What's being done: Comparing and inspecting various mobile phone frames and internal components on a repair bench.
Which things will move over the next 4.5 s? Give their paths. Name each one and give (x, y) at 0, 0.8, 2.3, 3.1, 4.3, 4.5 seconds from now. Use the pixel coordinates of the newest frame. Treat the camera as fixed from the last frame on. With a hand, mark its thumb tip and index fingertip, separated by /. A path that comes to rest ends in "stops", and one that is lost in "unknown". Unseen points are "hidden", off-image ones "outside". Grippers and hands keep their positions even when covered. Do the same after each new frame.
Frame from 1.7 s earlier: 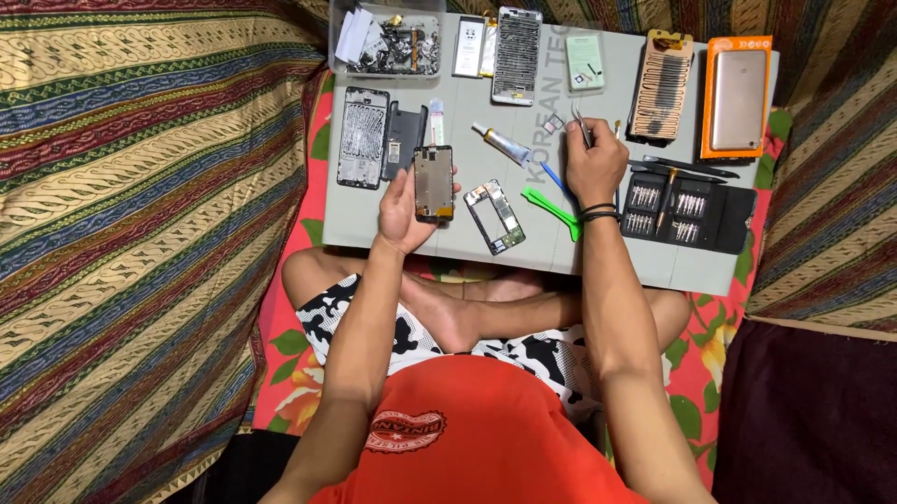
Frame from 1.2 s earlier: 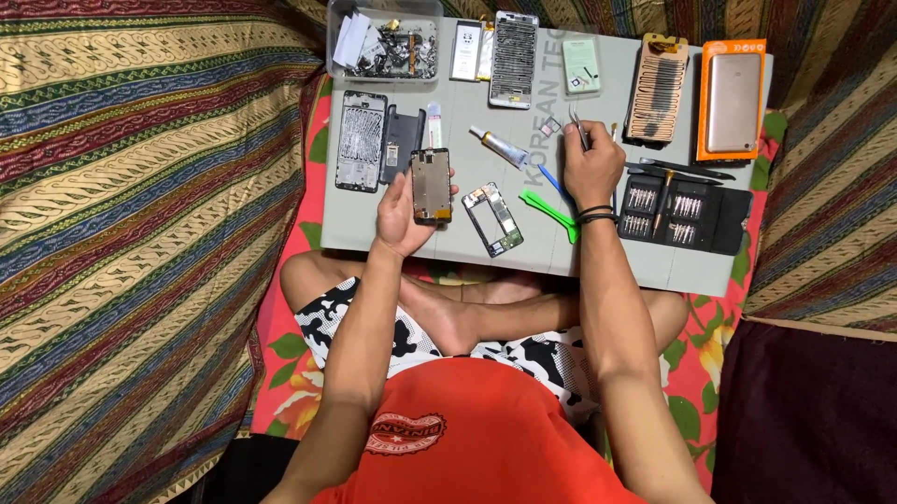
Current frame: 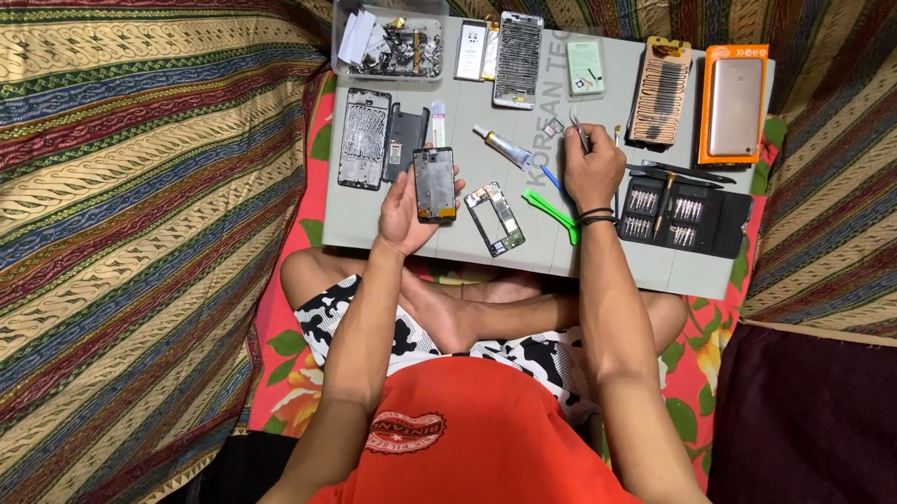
phone display panel with metal back: (436, 185) (438, 182) (436, 184) (441, 185) (473, 164) (488, 168)
phone midframe with green circuit board: (495, 218) (495, 218) (495, 218) (495, 217) (570, 175) (569, 173)
curved silver tweezers: (580, 133) (579, 136) hidden (584, 158) stops
left hand: (399, 171)/(428, 152) (401, 170)/(430, 149) (400, 170)/(429, 151) (406, 170)/(435, 150) (481, 219)/(446, 127) (497, 236)/(462, 131)
right hand: (571, 129)/(574, 132) (589, 124)/(588, 98) (571, 129)/(579, 120) (506, 230)/(516, 211) (563, 224)/(569, 188) (565, 233)/(563, 184)

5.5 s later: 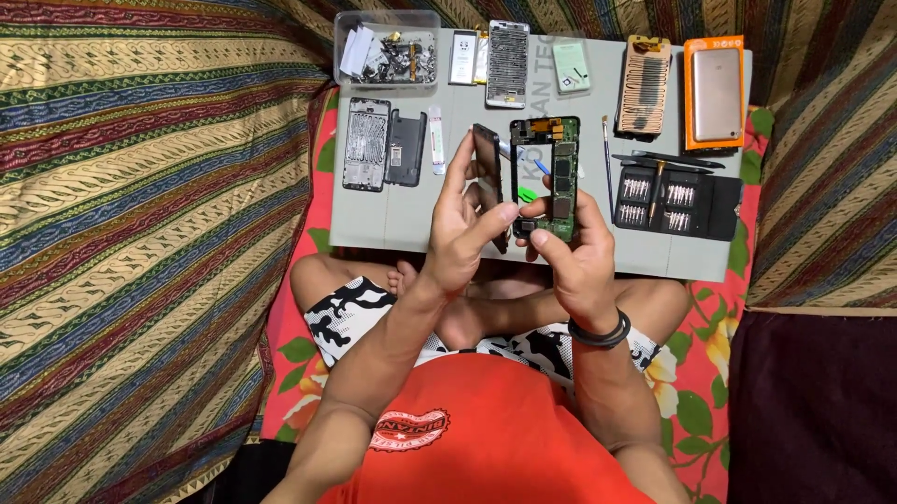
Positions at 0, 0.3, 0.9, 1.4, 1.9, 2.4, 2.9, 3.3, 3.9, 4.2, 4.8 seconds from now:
phone display panel with metal back: (491, 185) (479, 186) (471, 188) (507, 183) (517, 182) (506, 180) (510, 182) (541, 184) (542, 202) (563, 202) (590, 179)
phone midframe with green circuit board: (544, 179) (540, 183) (535, 173) (531, 153) (545, 150) (545, 148) (548, 151) (528, 160) (500, 175) (485, 166) (506, 181)
left hand: (517, 210)/(470, 131) (517, 208)/(455, 127) (479, 190)/(437, 136) (494, 195)/(482, 141) (506, 207)/(501, 149) (489, 197)/(488, 148) (494, 203)/(493, 153) (501, 211)/(492, 157) (491, 189)/(502, 165) (476, 180)/(488, 147) (547, 234)/(495, 162)
right hand: (539, 233)/(553, 181) (532, 231)/(544, 185) (546, 218)/(547, 193) (496, 244)/(535, 176) (493, 236)/(542, 166) (475, 228)/(542, 155) (482, 228)/(543, 158) (520, 236)/(540, 180) (546, 255)/(525, 230) (566, 257)/(534, 199) (569, 228)/(554, 169)

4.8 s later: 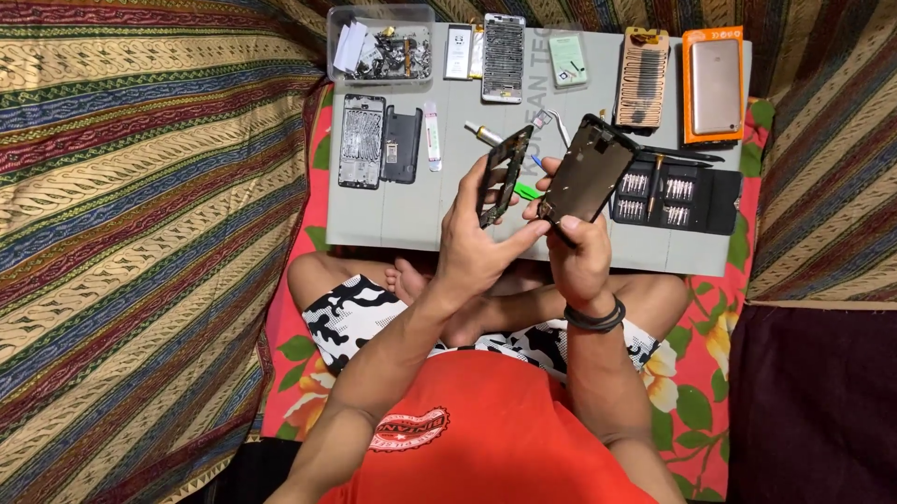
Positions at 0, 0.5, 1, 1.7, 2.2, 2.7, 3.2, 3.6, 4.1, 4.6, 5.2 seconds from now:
phone display panel with metal back: (587, 174) (585, 180) (571, 186) (600, 190) (593, 195) (583, 195) (574, 202) (569, 211) (566, 223) (570, 227) (571, 230)
phone midframe with green circuit board: (503, 176) (493, 174) (491, 170) (511, 170) (518, 165) (527, 169) (529, 174) (525, 178) (523, 184) (526, 187) (527, 194)
left hand: (545, 230)/(491, 157) (518, 208)/(494, 162) (500, 203)/(498, 167) (504, 207)/(504, 168) (511, 208)/(511, 172) (534, 230)/(524, 183) (527, 223)/(520, 194) (524, 221)/(516, 192) (521, 221)/(512, 195) (526, 224)/(516, 201) (524, 226)/(516, 203)
right hand: (567, 224)/(552, 163) (537, 216)/(544, 167) (536, 207)/(541, 174) (550, 218)/(562, 176) (543, 230)/(553, 196) (535, 231)/(559, 193) (520, 234)/(557, 186) (515, 235)/(595, 171) (518, 238)/(606, 189) (519, 234)/(605, 191) (519, 253)/(590, 196)

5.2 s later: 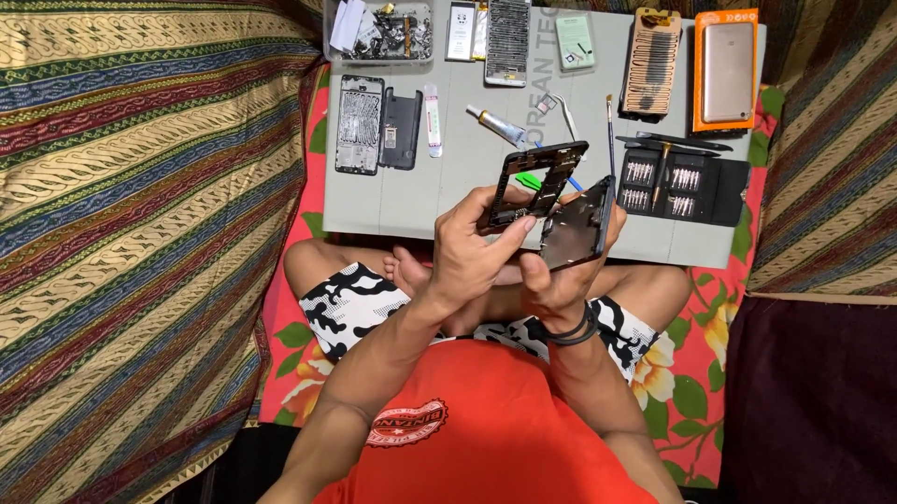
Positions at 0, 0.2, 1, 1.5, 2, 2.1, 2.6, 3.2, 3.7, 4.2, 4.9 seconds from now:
phone display panel with metal back: (577, 225) (577, 223) (581, 230) (600, 224) (586, 212) (586, 212) (588, 214) (584, 200) (572, 198) (568, 186) (570, 176)
phone midframe with green circuit board: (533, 186) (532, 186) (536, 194) (532, 186) (535, 182) (534, 186) (535, 189) (529, 191) (524, 184) (513, 176) (512, 172)
left hand: (529, 220)/(521, 196) (529, 221)/(521, 198) (531, 222)/(526, 198) (534, 223)/(526, 199) (530, 222)/(523, 195) (529, 223)/(523, 196) (528, 224)/(518, 193) (542, 225)/(526, 195) (532, 217)/(521, 190) (523, 212)/(514, 185) (526, 213)/(515, 174)
right hand: (523, 248)/(598, 190) (545, 266)/(593, 191) (549, 271)/(611, 207) (587, 266)/(597, 204) (562, 234)/(619, 198) (563, 242)/(621, 199) (572, 241)/(629, 197) (563, 242)/(591, 184) (559, 244)/(573, 193) (567, 219)/(555, 211) (570, 205)/(568, 189)

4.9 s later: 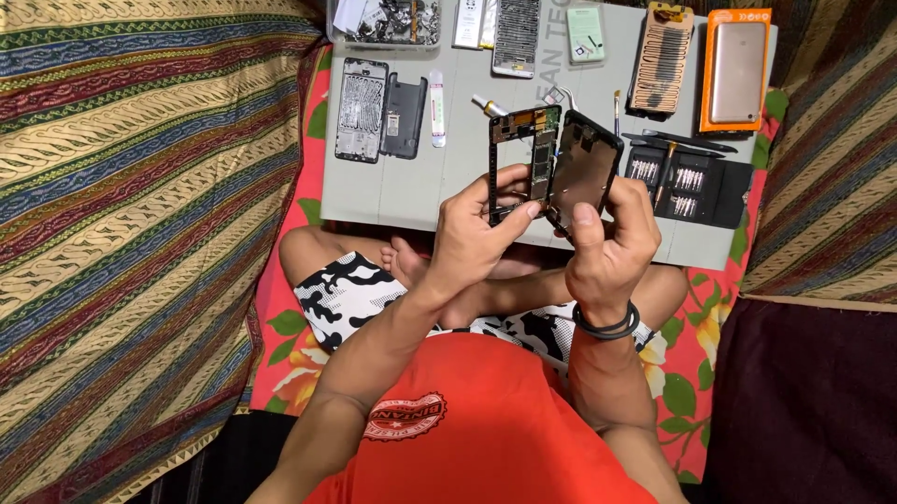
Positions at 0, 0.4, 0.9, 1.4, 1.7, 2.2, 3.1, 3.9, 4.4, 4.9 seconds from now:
phone display panel with metal back: (584, 171) (581, 171) (572, 173) (568, 178) (575, 181) (567, 184) (578, 192) (588, 195) (596, 186) (593, 188)
right hand: (583, 201)/(580, 184) (582, 199)/(584, 179) (563, 206)/(579, 176) (557, 217)/(578, 184) (562, 220)/(584, 185) (552, 222)/(576, 188) (559, 231)/(582, 198) (571, 241)/(586, 205) (594, 230)/(601, 201) (591, 226)/(597, 198)

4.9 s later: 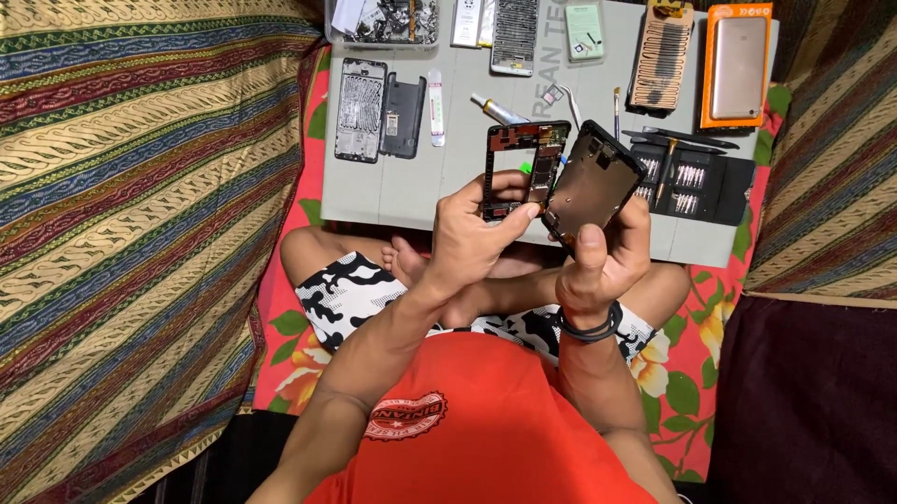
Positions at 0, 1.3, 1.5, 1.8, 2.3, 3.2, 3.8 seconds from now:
phone display panel with metal back: (593, 185) (591, 186) (582, 186) (576, 189) (562, 194) (584, 184) (587, 181)
right hand: (591, 223)/(597, 195) (584, 227)/(596, 197) (564, 231)/(587, 197) (557, 235)/(582, 199) (543, 235)/(573, 200) (581, 228)/(589, 197) (574, 225)/(585, 195)

